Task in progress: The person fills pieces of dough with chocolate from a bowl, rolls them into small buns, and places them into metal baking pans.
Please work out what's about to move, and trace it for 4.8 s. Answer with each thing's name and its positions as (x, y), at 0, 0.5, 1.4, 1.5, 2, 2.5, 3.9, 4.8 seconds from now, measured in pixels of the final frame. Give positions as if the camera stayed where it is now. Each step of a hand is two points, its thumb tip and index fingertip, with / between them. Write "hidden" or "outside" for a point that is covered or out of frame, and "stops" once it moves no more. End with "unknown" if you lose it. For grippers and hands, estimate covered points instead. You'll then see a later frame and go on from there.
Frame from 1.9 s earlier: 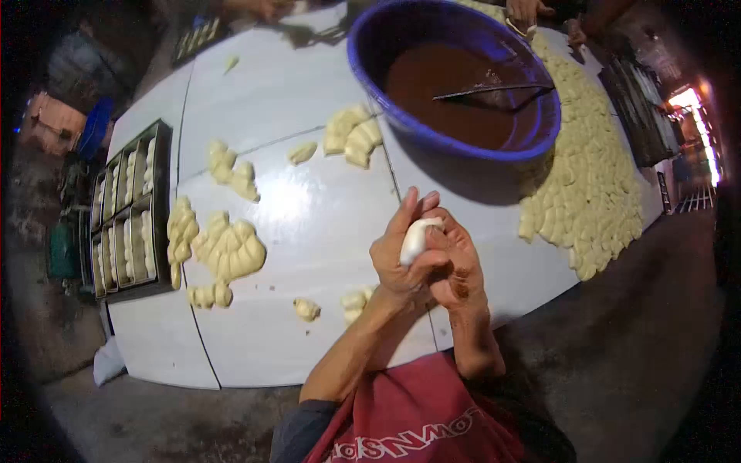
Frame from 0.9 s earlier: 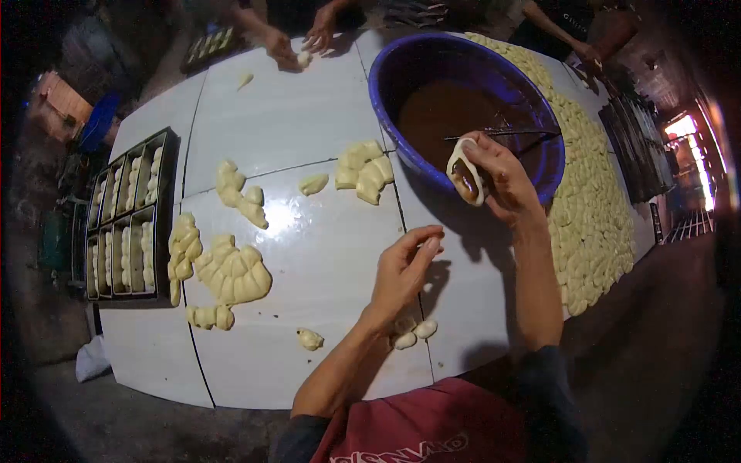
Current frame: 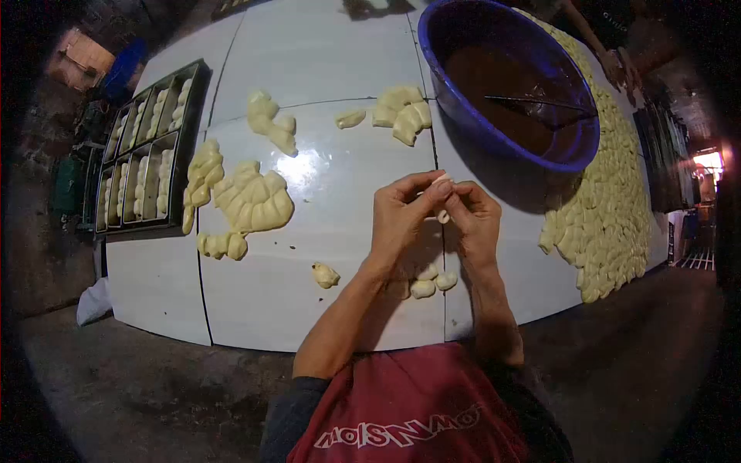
pale dough piece: (442, 194) (450, 197) (453, 240) (452, 254) (446, 274) (445, 270) (310, 252) hidden
double row of small buns: (412, 282) (412, 282) (412, 282) (412, 282) (420, 278) (405, 281) (277, 268) (195, 298)
left hand: (445, 185)/(441, 176) (443, 197)/(447, 188) (437, 240)/(426, 213) (433, 278)/(425, 229) (428, 291)/(435, 268) (388, 309)/(391, 248) (271, 284)/(268, 261) (192, 309)/(186, 291)
right hand: (442, 197)/(442, 186) (447, 208)/(456, 194) (460, 250)/(460, 231) (460, 261)/(456, 245) (446, 298)/(448, 270) (437, 311)/(447, 256) (291, 276)/(290, 251) (190, 303)/(190, 283)

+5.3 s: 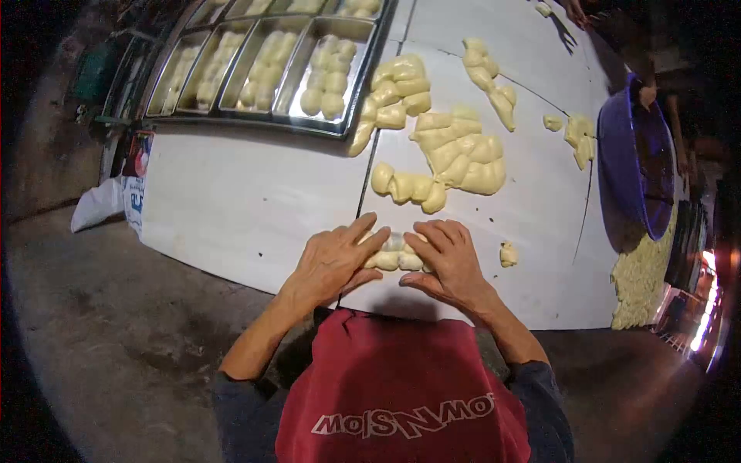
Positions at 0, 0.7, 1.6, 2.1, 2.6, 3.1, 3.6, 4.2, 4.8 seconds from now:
pale dough piece: (434, 198) (510, 233) (609, 266) (651, 198) (633, 190) (623, 223) (570, 208) (561, 233) (541, 255)
left hand: (380, 276)/(386, 230) (416, 199)/(426, 179) (620, 295)/(627, 239) (618, 260)/(615, 242) (613, 253)/(607, 240) (619, 218)/(617, 220) (569, 213)/(561, 198) (558, 224)/(554, 213) (538, 247)/(542, 236)
right hand: (404, 284)/(410, 236) (512, 232)/(508, 219) (606, 265)/(607, 254) (657, 192)/(652, 189) (635, 177)/(628, 178) (639, 212)/(634, 202) (562, 219)/(566, 207) (562, 231)/(570, 217) (535, 243)/(545, 236)

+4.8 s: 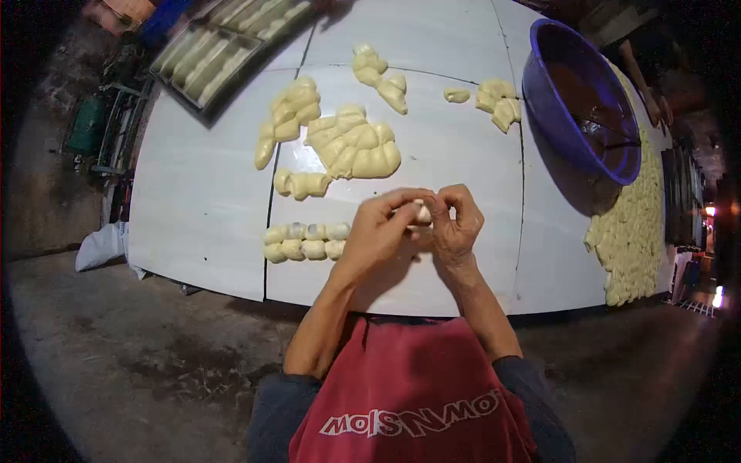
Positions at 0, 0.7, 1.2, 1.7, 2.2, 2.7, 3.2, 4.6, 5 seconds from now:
pale dough piece: (423, 213) (394, 271) stops
pale dough piece: (423, 233) (423, 233) (429, 224) (445, 206) (551, 160) (569, 139) (581, 123) (448, 174) (429, 197)
left hand: (420, 207)/(428, 196) (389, 284)/(384, 263) (405, 261)/(393, 235) (427, 215)/(405, 179) (521, 220)/(516, 184) (475, 214)/(470, 201) (517, 192)/(513, 179) (439, 175)/(442, 164) (435, 202)/(437, 188)
right hand: (419, 205)/(433, 196) (406, 265)/(412, 247) (432, 217)/(428, 199) (444, 214)/(449, 203) (577, 142)/(572, 138) (557, 131)/(555, 130) (589, 97)/(586, 103) (449, 180)/(455, 166) (434, 180)/(438, 184)

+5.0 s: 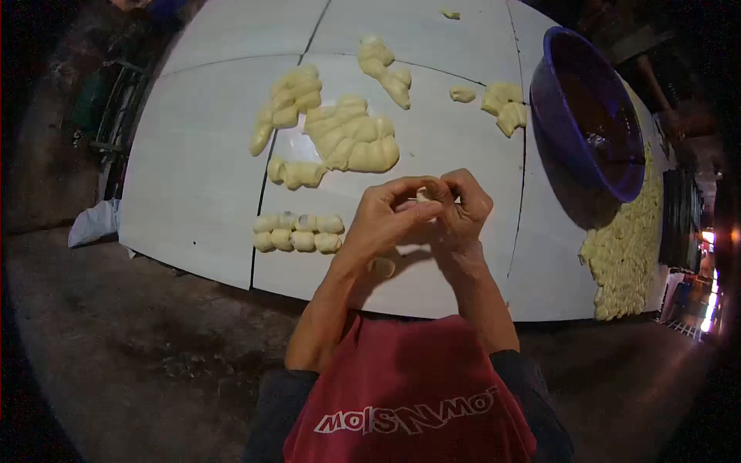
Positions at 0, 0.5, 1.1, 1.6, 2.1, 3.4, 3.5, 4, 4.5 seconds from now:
pale dough piece: (425, 197) (389, 243) (380, 259) (372, 258) stops
pale dough piece: (313, 175) (313, 175) (313, 175) (313, 175) (321, 188) (474, 214) (477, 223) (518, 205) (532, 218)
elongated strip of dough: (261, 134) (261, 134) (261, 134) (261, 134) (261, 134) (438, 185) (458, 175) (472, 183) (463, 181)
left hand: (431, 203)/(434, 188) (370, 230)/(365, 204) (322, 260)/(316, 236) (257, 221)/(250, 208) (285, 182)/(286, 172) (447, 166)/(453, 151) (444, 180)/(450, 162) (467, 213)/(481, 185) (534, 232)/(530, 200)
right hand: (432, 180)/(435, 184) (399, 240)/(396, 231) (374, 278)/(373, 252) (346, 229)/(351, 206) (315, 190)/(319, 180) (477, 217)/(474, 197) (480, 224)/(479, 206) (536, 204)/(533, 193) (542, 224)/(542, 206)

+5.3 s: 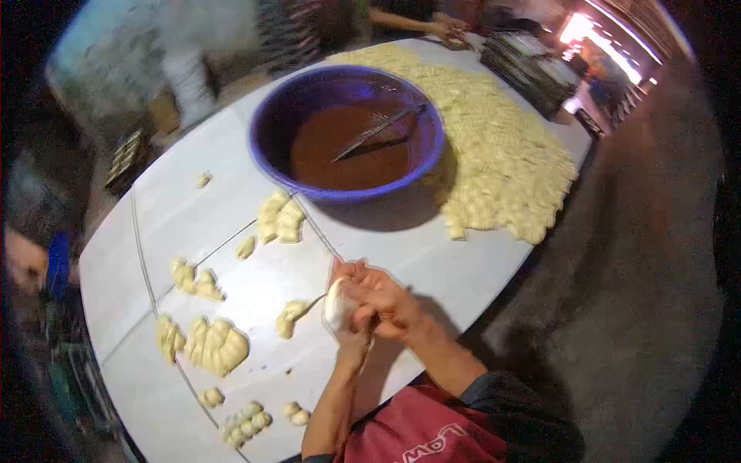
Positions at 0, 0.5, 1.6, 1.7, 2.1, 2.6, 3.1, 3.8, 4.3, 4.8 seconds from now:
pale dough piece: (339, 303) (345, 174) (270, 327) (266, 337) (263, 355) (267, 368) (268, 373) (305, 397) (316, 405) (316, 405)
left hand: (368, 303)/(339, 271) (320, 323)/(311, 305) (255, 339)/(263, 329) (252, 348)/(258, 335) (251, 355)/(254, 348) (249, 362)/(253, 356) (254, 374)/(258, 363) (279, 416)/(262, 398) (298, 423)/(276, 403) (300, 319)/(287, 303)
right hand: (343, 285)/(333, 284) (344, 180)/(348, 176) (277, 342)/(262, 317) (275, 358)/(255, 326) (259, 355)/(257, 351) (260, 371)/(257, 362) (260, 372)/(259, 364) (310, 403)/(302, 393) (312, 394)/(307, 383) (331, 281)/(329, 273)

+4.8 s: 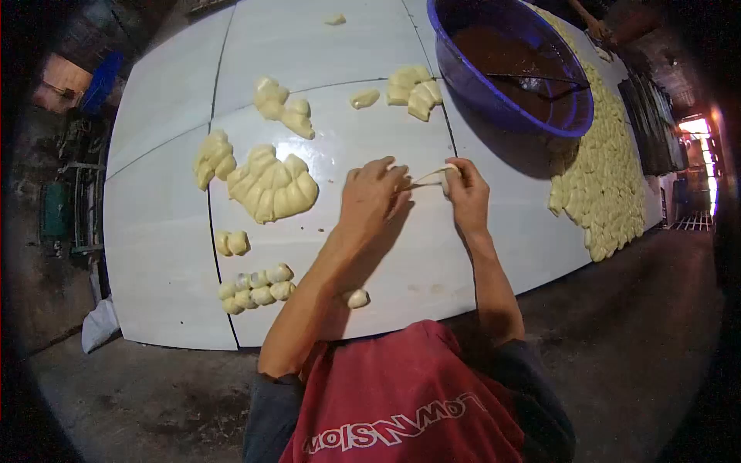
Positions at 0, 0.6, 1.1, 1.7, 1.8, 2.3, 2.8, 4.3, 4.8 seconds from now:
elongated strip of dough: (401, 183) (379, 190) stops
pale dough piece: (449, 175) (447, 187) (455, 190) (518, 84) (501, 87) (512, 75) (423, 152) (361, 227) (349, 283)
left hand: (409, 194)/(405, 171) (449, 206)/(436, 167) (444, 190)/(410, 139) (466, 189)/(460, 167) (450, 186)/(444, 169) (455, 177)/(451, 165) (398, 150)/(407, 150) (359, 232)/(357, 221) (329, 323)/(313, 279)
right hand: (445, 176)/(444, 168) (452, 188)/(448, 170) (454, 192)/(460, 176) (523, 68)/(520, 72) (501, 79)/(501, 81) (515, 52)/(510, 56) (446, 145)/(437, 125) (358, 222)/(363, 205) (354, 302)/(347, 275)

